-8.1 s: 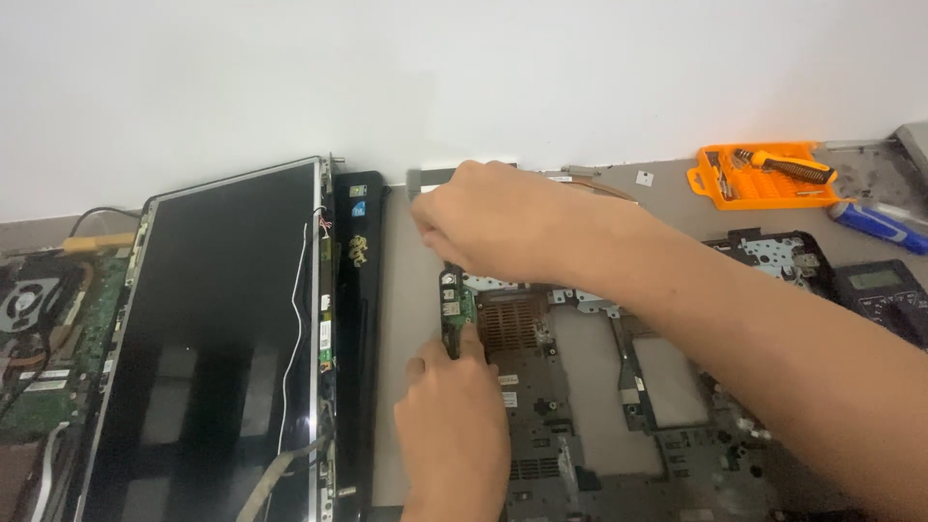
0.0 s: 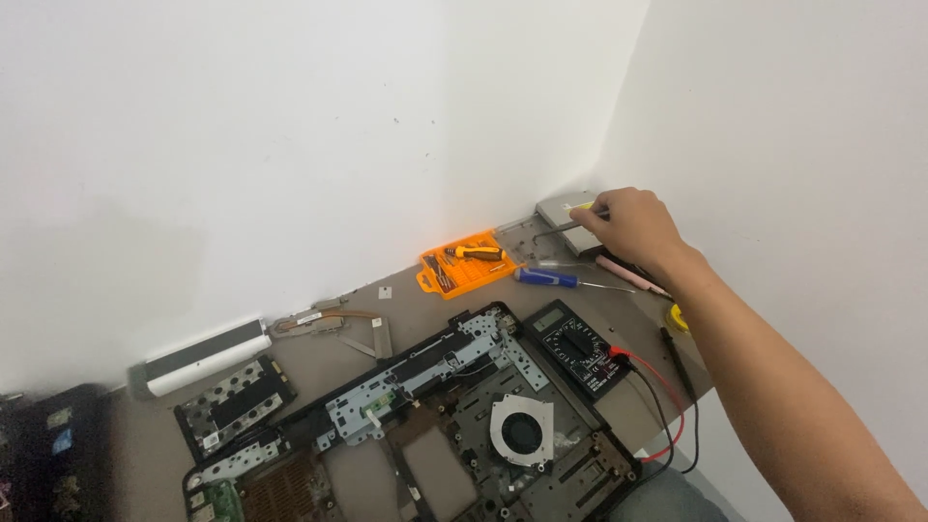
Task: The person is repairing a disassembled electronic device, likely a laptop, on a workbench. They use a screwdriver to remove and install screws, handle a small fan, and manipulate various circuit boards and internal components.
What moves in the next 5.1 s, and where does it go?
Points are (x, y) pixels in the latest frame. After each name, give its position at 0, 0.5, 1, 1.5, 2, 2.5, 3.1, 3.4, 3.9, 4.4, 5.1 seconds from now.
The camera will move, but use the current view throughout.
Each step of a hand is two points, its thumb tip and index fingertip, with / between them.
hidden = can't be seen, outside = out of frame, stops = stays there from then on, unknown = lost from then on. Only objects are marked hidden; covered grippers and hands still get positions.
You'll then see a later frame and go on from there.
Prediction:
slim silver screwdriver: (571, 225) (576, 227) (534, 271) (429, 421) (440, 441) (444, 448) (433, 453) (454, 401) (361, 470) outside outside
right hand: (574, 216)/(592, 220) (577, 215)/(600, 228) (533, 253)/(548, 287) (439, 392)/(463, 422) (453, 414)/(468, 439) (466, 461)/(455, 437) (436, 431)/(452, 438) (459, 381)/(472, 380) (363, 468)/(386, 455) outside/(319, 515) outside

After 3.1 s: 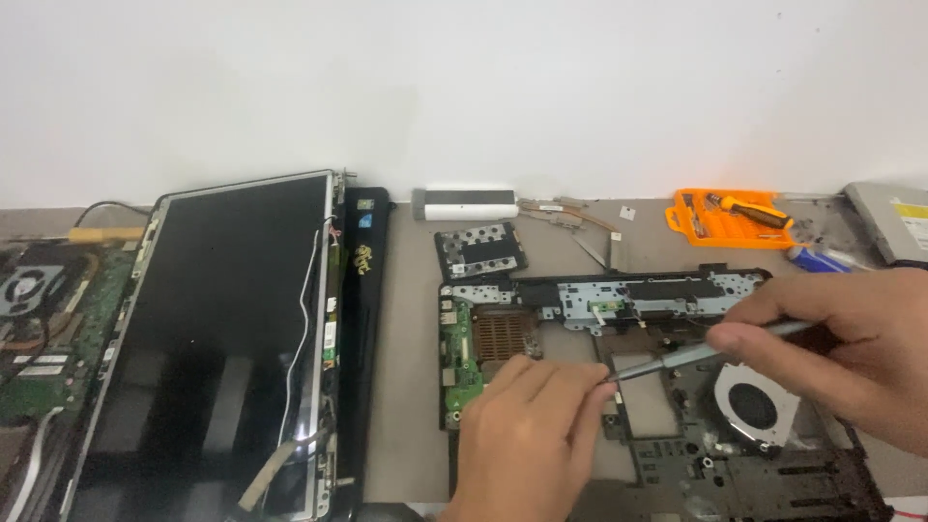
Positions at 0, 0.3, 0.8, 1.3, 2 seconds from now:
slim silver screwdriver: (699, 352) (715, 323) (609, 335) (528, 348) (478, 358)
left hand: (603, 384)/(602, 379) (683, 431)/(571, 346) (446, 366)/(427, 406) (438, 370)/(434, 387) (432, 369)/(429, 396)
right hand: (720, 333)/(722, 350) (738, 305)/(745, 313) (618, 333)/(633, 335) (531, 342)/(564, 350) (479, 350)/(514, 344)

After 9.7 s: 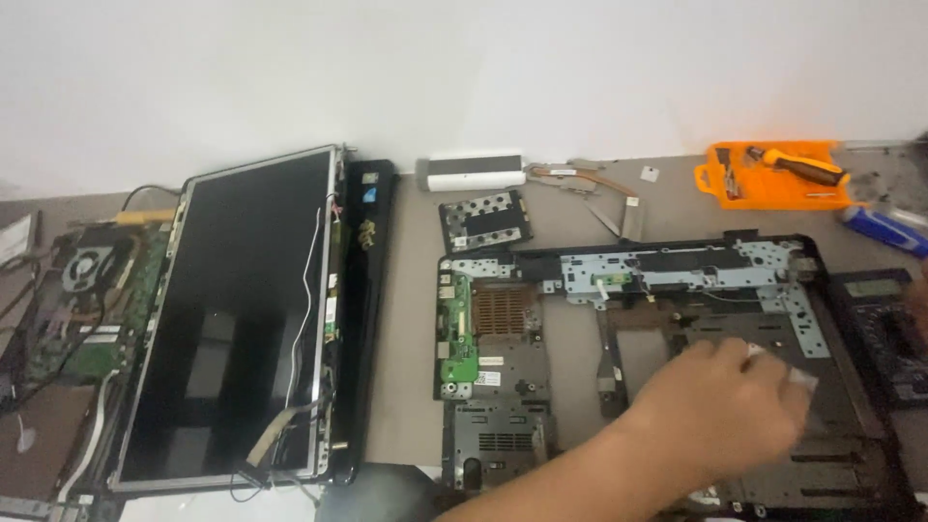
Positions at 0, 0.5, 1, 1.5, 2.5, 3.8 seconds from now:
slim silver screwdriver: (902, 290) (851, 360) (797, 434) (773, 421) (766, 440) (765, 437)
black and silver laptop cooling fan: (771, 377) (683, 316) (655, 300) (641, 306) (645, 296) (590, 279)
left hand: (771, 393)/(774, 393) (645, 283)/(658, 287) (612, 294)/(623, 292) (605, 311)/(609, 301) (580, 280)/(605, 264) (608, 325)/(583, 215)

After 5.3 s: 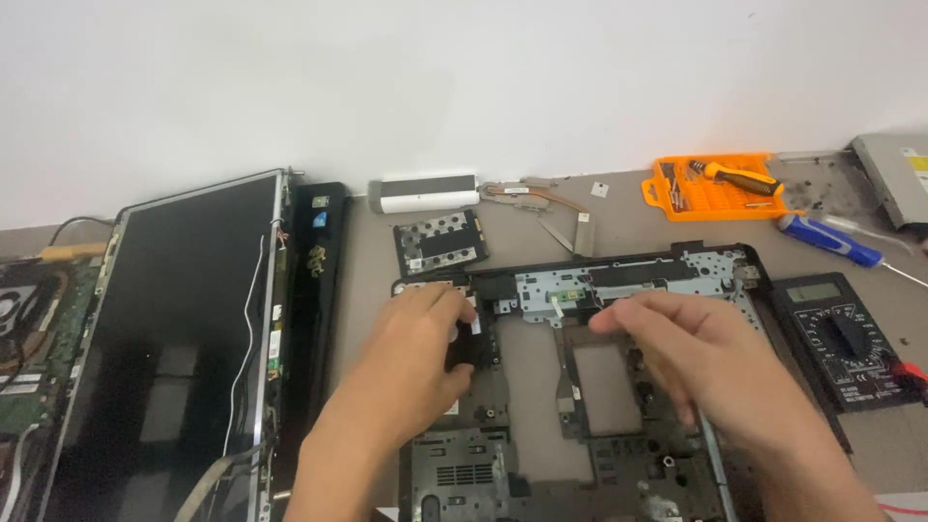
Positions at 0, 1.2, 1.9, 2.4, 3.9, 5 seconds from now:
slim silver screwdriver: (712, 449) (710, 456) (714, 457) (718, 460) (713, 461) outside
left hand: (459, 371)/(468, 325) (460, 369)/(470, 322) (464, 372)/(473, 325) (465, 370)/(472, 324) (470, 365)/(477, 328) (492, 357)/(483, 334)
right hand: (623, 307)/(591, 336) (609, 315)/(578, 344) (609, 318)/(579, 345) (606, 325)/(579, 352) (596, 331)/(572, 360) outside

